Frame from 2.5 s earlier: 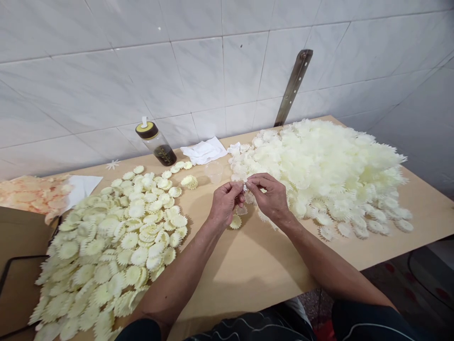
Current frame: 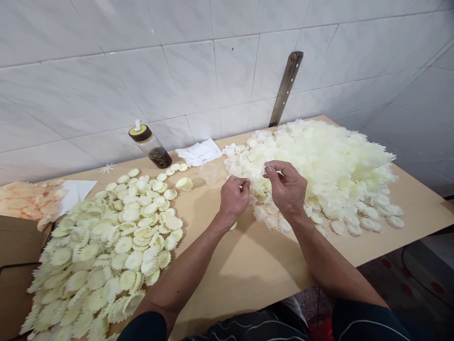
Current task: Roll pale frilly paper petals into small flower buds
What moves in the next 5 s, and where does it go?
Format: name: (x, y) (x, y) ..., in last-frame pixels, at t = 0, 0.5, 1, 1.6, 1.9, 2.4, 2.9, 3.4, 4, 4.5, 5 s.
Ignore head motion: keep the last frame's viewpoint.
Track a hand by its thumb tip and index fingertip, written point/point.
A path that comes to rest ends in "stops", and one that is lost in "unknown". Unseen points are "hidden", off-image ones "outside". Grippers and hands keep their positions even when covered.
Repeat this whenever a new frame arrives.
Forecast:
thin white frilly petal: (265, 170) (264, 169) (266, 168) (268, 167) (268, 169) (256, 174) (253, 178) stops
left hand: (250, 182)/(253, 183) (250, 184)/(256, 183) (258, 187)/(262, 182) (259, 182)/(260, 180) (259, 174)/(261, 176) (255, 173)/(255, 178) (251, 176)/(252, 183) (251, 175)/(248, 186) (253, 178)/(253, 176) (249, 177)/(252, 177) (247, 177)/(250, 178)
right hand: (269, 168)/(265, 168) (270, 167)/(267, 164) (272, 166)/(270, 164) (273, 165)/(272, 163) (273, 166)/(270, 165) (261, 172)/(259, 167) (254, 175)/(254, 178) (253, 175)/(254, 185) (254, 175)/(253, 180) stops

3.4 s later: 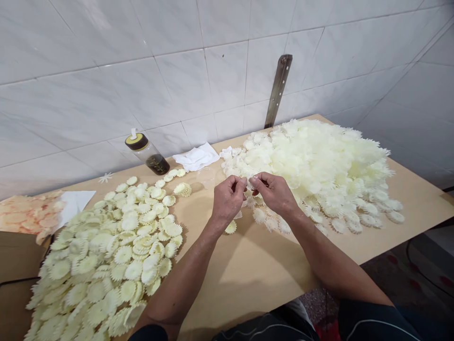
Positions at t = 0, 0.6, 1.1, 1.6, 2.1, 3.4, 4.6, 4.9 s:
left hand: (247, 178)/(246, 189) (250, 181)/(250, 179) (246, 180)/(248, 179) (244, 179)/(246, 181) (241, 182)/(245, 185) (214, 162)/(214, 167) (252, 175)/(245, 171) (255, 176)/(248, 172)
right hand: (249, 178)/(251, 187) (250, 177)/(250, 183) (251, 179)/(249, 185) (252, 178)/(250, 185) (247, 183)/(247, 188) (254, 174)/(254, 180) (274, 166)/(270, 162) (255, 176)/(253, 175)

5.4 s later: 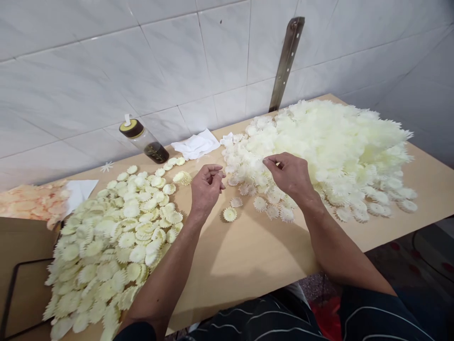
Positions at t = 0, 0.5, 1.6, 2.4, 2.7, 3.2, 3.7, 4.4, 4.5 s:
pale yellow cupped petal stack: (230, 214) (230, 214) (230, 214) (218, 199) (217, 198) (222, 202) stops
left hand: (223, 173)/(222, 170) (212, 192)/(212, 188) (211, 195)/(212, 192) (222, 197)/(216, 194) (220, 196)/(218, 195) (224, 200)/(223, 201) (217, 195)/(218, 196) (217, 195)/(220, 204) (214, 195)/(220, 201)
right hand: (266, 161)/(263, 163) (252, 171)/(248, 170) (242, 194)/(236, 194) (243, 187)/(237, 181) (225, 199)/(225, 193) (221, 199)/(225, 201) (220, 207)/(220, 191) (223, 200)/(223, 201) (224, 199)/(223, 201)

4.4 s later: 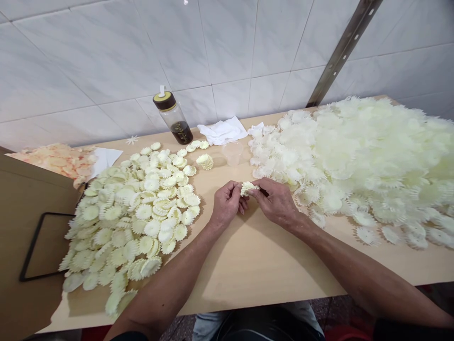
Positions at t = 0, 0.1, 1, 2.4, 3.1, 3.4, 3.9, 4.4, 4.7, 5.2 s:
pale yellow cupped petal stack: (248, 189) (247, 188) (245, 184) (230, 180) (231, 182) (231, 183) (222, 180) (221, 176) (225, 177) (216, 174)
pale yellow cupped petal: hidden hidden (257, 182) (251, 189) (252, 194) (252, 195) (250, 193) (248, 197) (250, 197) (248, 193)
left hand: (245, 181)/(244, 193) (241, 181)/(245, 190) (241, 181)/(242, 190) (231, 174)/(229, 172) (233, 174)/(228, 177) (234, 175)/(233, 178) (222, 169)/(226, 170) (232, 175)/(227, 169) (231, 174)/(232, 178) (226, 173)/(219, 168)
right hand: (250, 189)/(248, 190) (251, 188)/(249, 191) (254, 184)/(250, 183) (254, 185)/(244, 184) (251, 198)/(246, 191) (253, 191)/(250, 202) (246, 202)/(240, 186) (244, 200)/(245, 205) (247, 196)/(252, 206) (246, 192)/(247, 193)

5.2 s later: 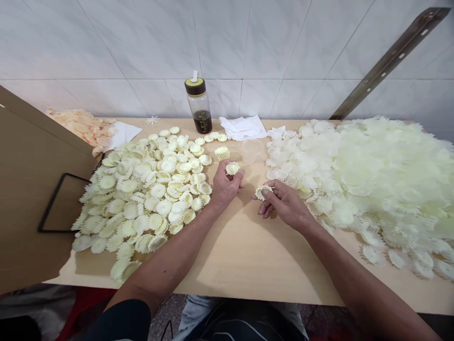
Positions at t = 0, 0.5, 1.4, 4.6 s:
pale yellow cupped petal stack: (232, 168) (243, 174) (242, 172) (234, 170)
pale yellow cupped petal: (263, 191) (262, 194) (255, 199) (253, 181)
left hand: (244, 169)/(236, 162) (245, 169)/(246, 175) (242, 166)/(241, 175) (234, 162)/(236, 167)
right hand: (262, 190)/(261, 192) (260, 190)/(265, 202) (252, 207)/(249, 193) (251, 182)/(247, 178)

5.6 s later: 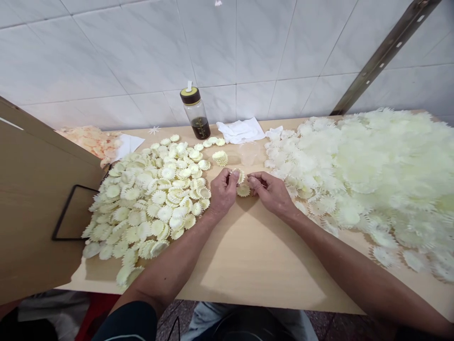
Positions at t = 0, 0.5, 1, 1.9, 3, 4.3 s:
pale yellow cupped petal stack: (240, 176) (255, 180) (270, 191) (273, 189) (270, 187) (276, 197)
left hand: (240, 171)/(236, 182) (251, 179)/(255, 182) (265, 188)/(263, 193) (275, 189)/(270, 187) (271, 186)/(270, 198) (278, 200)/(271, 205)
right hand: (250, 179)/(247, 179) (249, 182)/(253, 175) (270, 189)/(270, 196) (277, 187)/(272, 183) (275, 186)/(270, 187) (287, 183)/(287, 189)

